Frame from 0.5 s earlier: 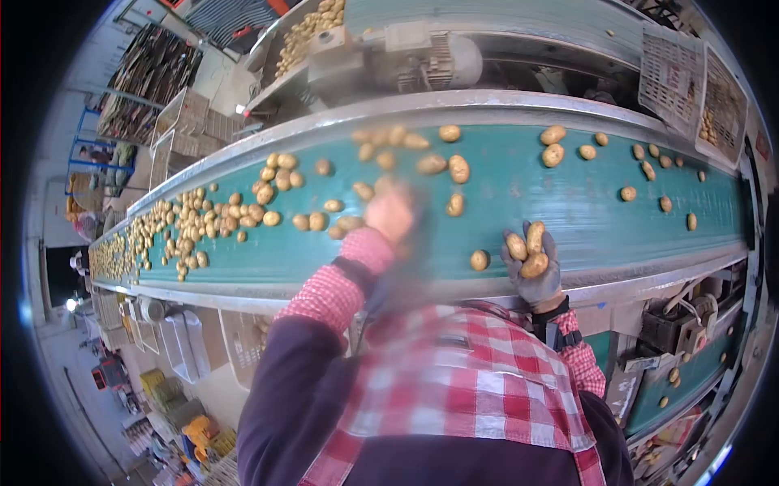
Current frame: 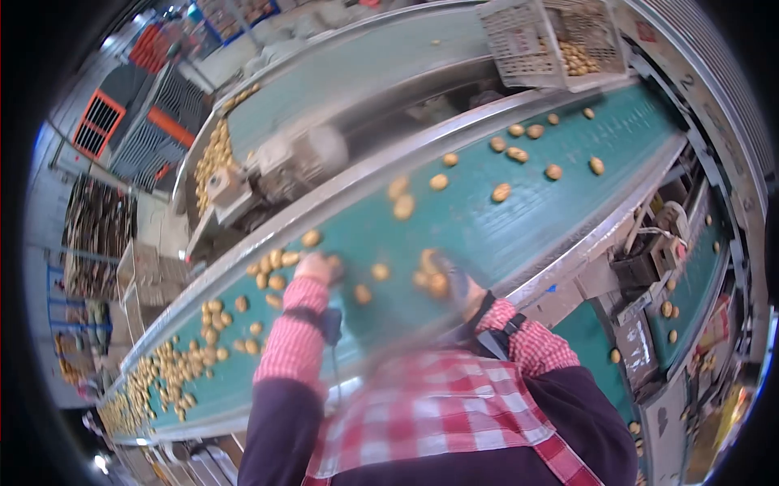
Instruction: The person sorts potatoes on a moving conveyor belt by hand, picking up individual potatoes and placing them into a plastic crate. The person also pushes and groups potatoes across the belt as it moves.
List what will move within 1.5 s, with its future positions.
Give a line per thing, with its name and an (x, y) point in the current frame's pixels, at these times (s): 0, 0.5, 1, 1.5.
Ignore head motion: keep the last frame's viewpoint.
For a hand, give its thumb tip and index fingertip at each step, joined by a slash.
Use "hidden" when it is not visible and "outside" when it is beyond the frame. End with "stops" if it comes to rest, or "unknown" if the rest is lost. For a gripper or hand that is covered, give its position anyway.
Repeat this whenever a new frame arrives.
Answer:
handful of yellow potatoes: (431, 275) (397, 281) (589, 341) hidden
yellow potato: (331, 264) (383, 281) hidden hidden
oval yellow potato: (596, 165) (596, 165) (596, 165) (555, 190)
left hand: (336, 265)/(323, 260) (388, 277)/(392, 279) (437, 235)/(431, 219) (361, 261)/(351, 240)
right hand: (438, 257)/(422, 261) (424, 272)/(413, 252) (613, 314)/(612, 306) (553, 197)/(557, 182)

